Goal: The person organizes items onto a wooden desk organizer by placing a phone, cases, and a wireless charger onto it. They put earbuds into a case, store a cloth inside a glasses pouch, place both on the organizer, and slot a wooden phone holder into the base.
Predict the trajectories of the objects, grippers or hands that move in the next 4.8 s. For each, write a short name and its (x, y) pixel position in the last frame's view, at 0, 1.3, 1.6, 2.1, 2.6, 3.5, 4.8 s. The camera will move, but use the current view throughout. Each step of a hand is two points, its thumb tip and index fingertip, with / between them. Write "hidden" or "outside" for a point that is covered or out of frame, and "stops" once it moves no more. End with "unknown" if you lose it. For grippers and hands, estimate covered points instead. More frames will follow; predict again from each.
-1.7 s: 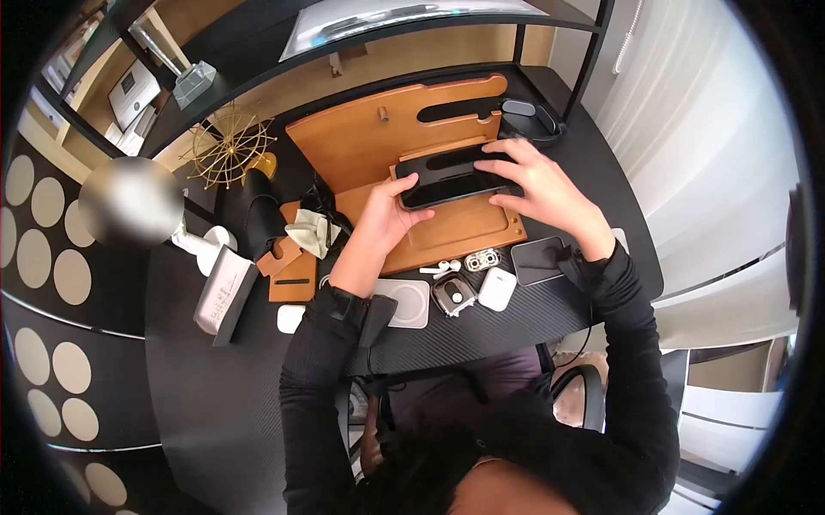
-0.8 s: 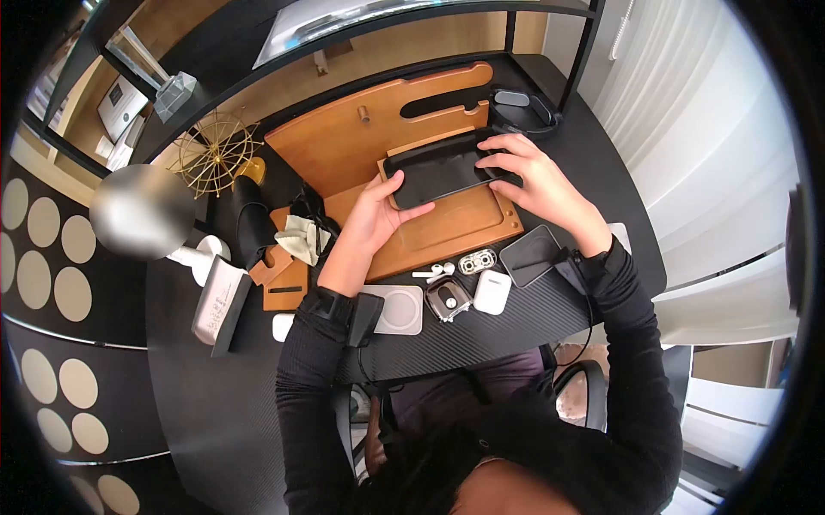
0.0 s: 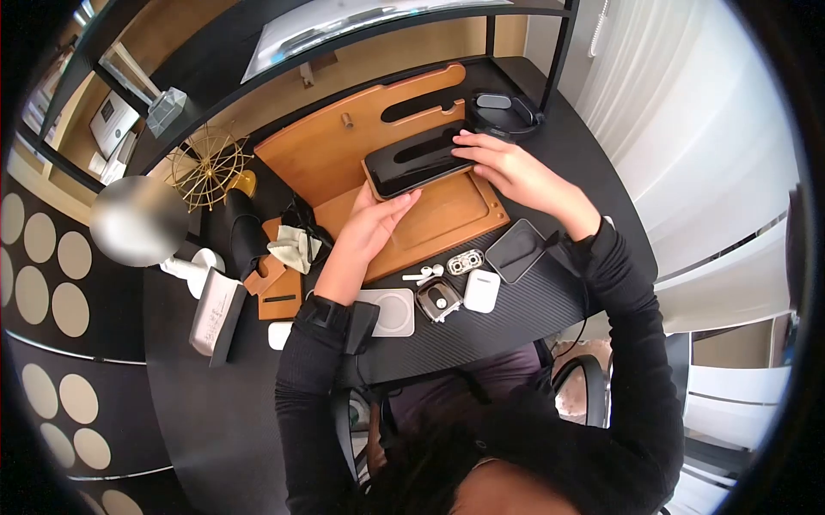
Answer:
silver tin lid: hidden (591, 240) (522, 258) (507, 255) (504, 254) (431, 194) (441, 190)
shallow metal tin base: (516, 251) (516, 251) (516, 251) (504, 259) (503, 257) (430, 198) (443, 195)
left hand: (405, 194)/(400, 168) (400, 190)/(411, 178) (398, 206)/(404, 186) (357, 239)/(351, 203) (480, 352)/(502, 327) (400, 319)/(402, 281) (446, 314)/(450, 262)
right hand: (479, 166)/(463, 148) (598, 271)/(577, 217) (536, 285)/(504, 248) (516, 280)/(489, 251) (517, 280)/(489, 251) (444, 207)/(445, 203) (491, 269)/(474, 263)

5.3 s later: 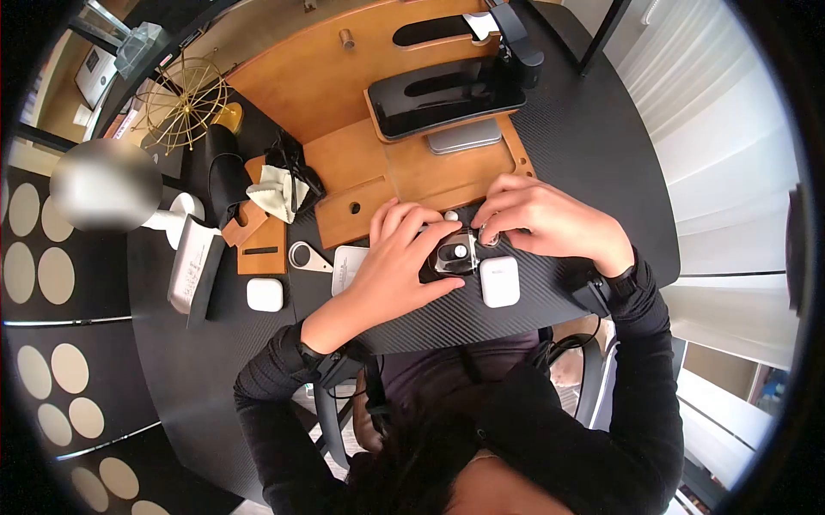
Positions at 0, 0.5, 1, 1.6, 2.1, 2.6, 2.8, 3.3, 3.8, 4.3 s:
small silver patterned earbud holder: (490, 237) (485, 245) (482, 241) (486, 236) (480, 223) (467, 240) hidden hidden hidden hidden
dark glossy earbud case: (454, 254) (451, 253) (451, 253) (450, 252) (441, 245) (444, 249) (444, 243) (424, 194) (461, 193) (507, 169)
white earbud charging case: (500, 282) (500, 282) (500, 282) (500, 282) (500, 282) (500, 282) (498, 281) (510, 164) (523, 148) (537, 129)
left hand: (455, 285)/(458, 227) (454, 284)/(454, 225) (452, 284)/(453, 227) (453, 285)/(453, 224) (448, 273)/(438, 214) (447, 281)/(443, 226) (445, 272)/(438, 217) (437, 224)/(415, 172) (444, 218)/(474, 176) (488, 200)/(522, 169)
right hand: (511, 240)/(489, 238) (497, 253)/(485, 244) (494, 245)/(472, 235) (504, 242)/(485, 223) (490, 239)/(479, 210) (479, 261)/(459, 233) (504, 297)/(496, 247) (504, 175)/(503, 146) (513, 150)/(535, 138) (528, 126)/(548, 119)

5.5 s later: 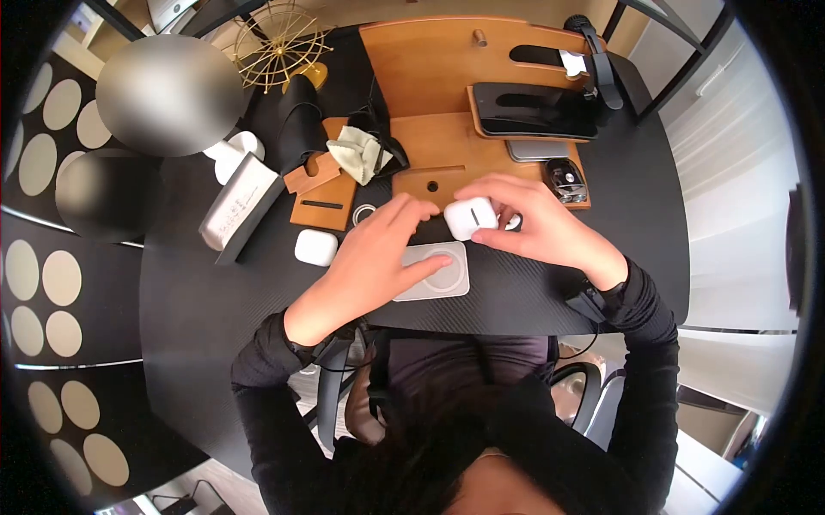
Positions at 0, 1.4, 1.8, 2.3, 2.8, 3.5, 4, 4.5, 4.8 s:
white earbud charging case: (472, 218) (443, 235) (445, 237) (445, 240) stops
white earbud: hidden (493, 219) (493, 219) (493, 219) (493, 219) (508, 217) (519, 215) (490, 240) (494, 242)
white earbud: (513, 221) (513, 221) (513, 221) (501, 235) (500, 227) (471, 236) (492, 210) (465, 251) (462, 251)
left hand: (441, 267)/(435, 217) (451, 259)/(442, 216) (453, 261)/(448, 217) (452, 261)/(447, 219) (453, 264)/(447, 220) (452, 262)/(447, 216) (453, 264)/(450, 219) stops
right hand: (483, 236)/(462, 200) (484, 228)/(481, 205) (523, 241)/(509, 220) (514, 238)/(508, 223) (510, 237)/(513, 226) (479, 250)/(478, 233) (491, 224)/(482, 202) (472, 266)/(458, 244) (471, 267)/(457, 239)

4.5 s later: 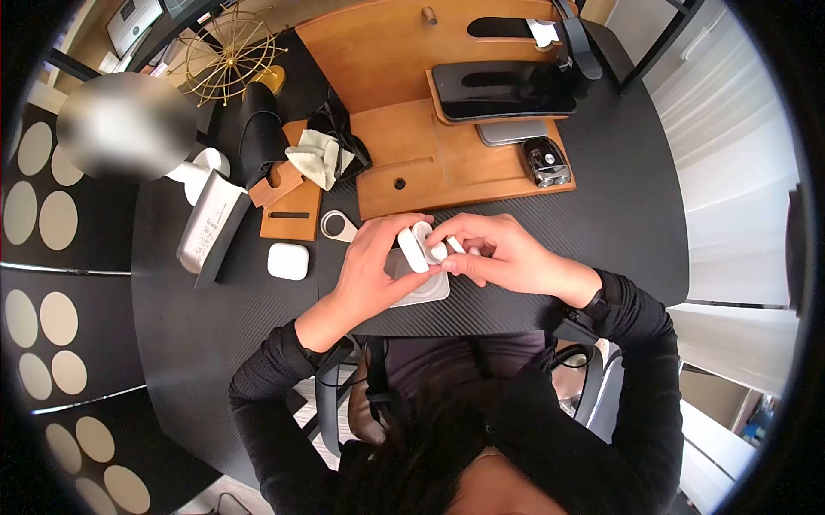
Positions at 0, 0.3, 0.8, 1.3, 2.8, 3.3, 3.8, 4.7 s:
white earbud charging case: (416, 246) (417, 247) (430, 262) (428, 253) (425, 254) (403, 238) (427, 208) (464, 130)
white earbud: (455, 245) (462, 245) (478, 241) (461, 232) (440, 237) (413, 227) hidden hidden
white earbud: (437, 252) (437, 251) (444, 269) (441, 258) (439, 261) (415, 246) hidden hidden
white magnetic wireless charger: (416, 279) (416, 279) (416, 279) (416, 279) (416, 279) (418, 282) (487, 225) (495, 179)
left hand: (430, 269)/(422, 221) (431, 268)/(423, 220) (433, 281)/(435, 232) (430, 272)/(427, 222) (431, 278)/(424, 218) (413, 264)/(380, 202) (435, 228)/(417, 188) (312, 240)/(290, 209)
right hand: (445, 269)/(428, 247) (444, 269)/(427, 241) (448, 263)/(442, 248) (457, 245)/(438, 217) (454, 253)/(450, 234) (445, 307)/(428, 261) (516, 244)/(490, 206) (521, 202)/(509, 169)

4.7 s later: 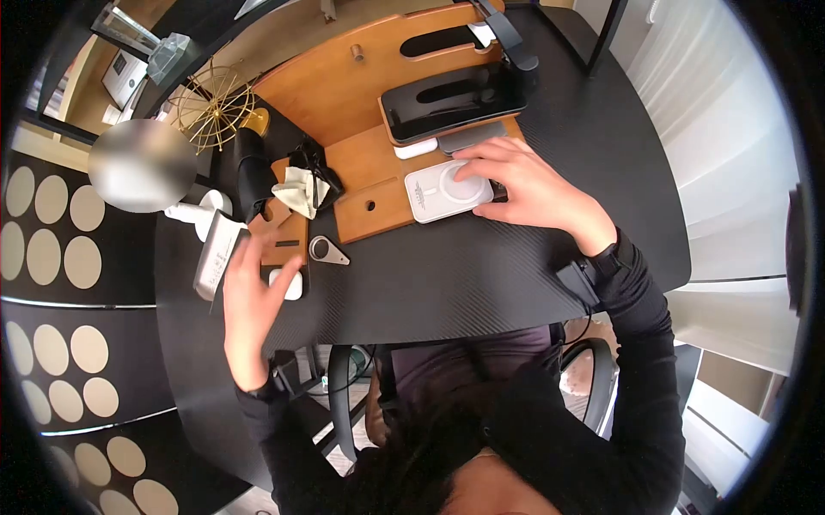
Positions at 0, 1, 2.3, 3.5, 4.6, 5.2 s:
white magnetic wireless charger: (449, 189) (439, 182) (376, 201) stops
white rounded earbud case: (287, 285) (391, 141) (396, 136) hidden hidden hidden
pale cleaning cloth: (300, 191) (300, 191) (289, 201) (229, 184) (304, 235) (327, 245)
black sunglasses: (318, 169) (318, 169) (290, 171) (206, 174) (277, 230) hidden
black leather glasses pouch: (254, 171) (254, 171) (237, 166) (197, 203) (301, 220) (307, 255)
left hand: (296, 265)/(275, 240) (423, 149)/(383, 123) (276, 176)/(235, 152) (176, 194)/(205, 174) (254, 243)/(281, 217) (262, 258)/(276, 198)
right hand: (481, 207)/(463, 178) (484, 185)/(480, 168) (308, 213)/(295, 190) (242, 189)/(238, 172) (336, 238)/(306, 235) (281, 175)/(266, 174)

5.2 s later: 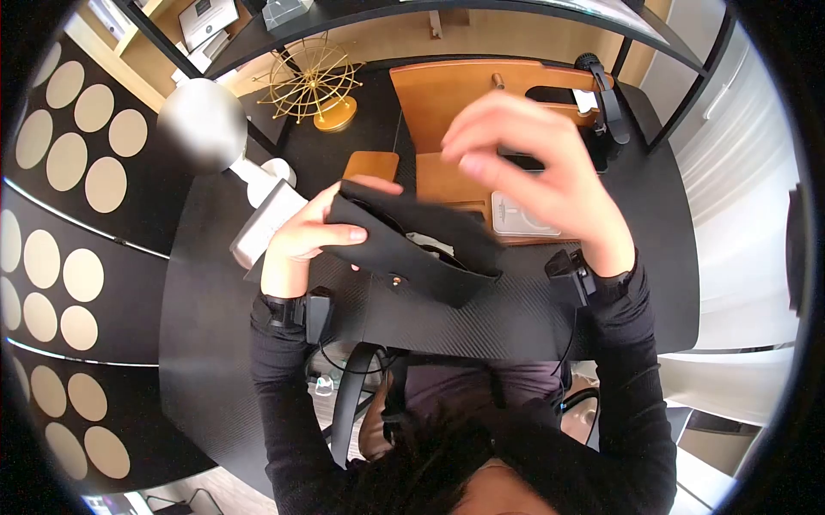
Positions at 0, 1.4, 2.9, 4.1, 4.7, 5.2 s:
black leather glasses pouch: (410, 247) (388, 193) (406, 191) (450, 135) (446, 93) (446, 93)
gray folding glasses case: (266, 227) (266, 227) (266, 227) (267, 231) (425, 139) (448, 144)
left hand: (360, 237)/(382, 184) (355, 200)/(370, 174) (392, 228)/(362, 133) (269, 235)/(264, 208) (417, 171)/(412, 136) (360, 196)/(346, 168)
right hand: (468, 163)/(455, 155) (483, 181)/(460, 119) (422, 214)/(435, 204) (462, 131)/(462, 80) (475, 96)/(477, 60) (452, 164)/(449, 154)

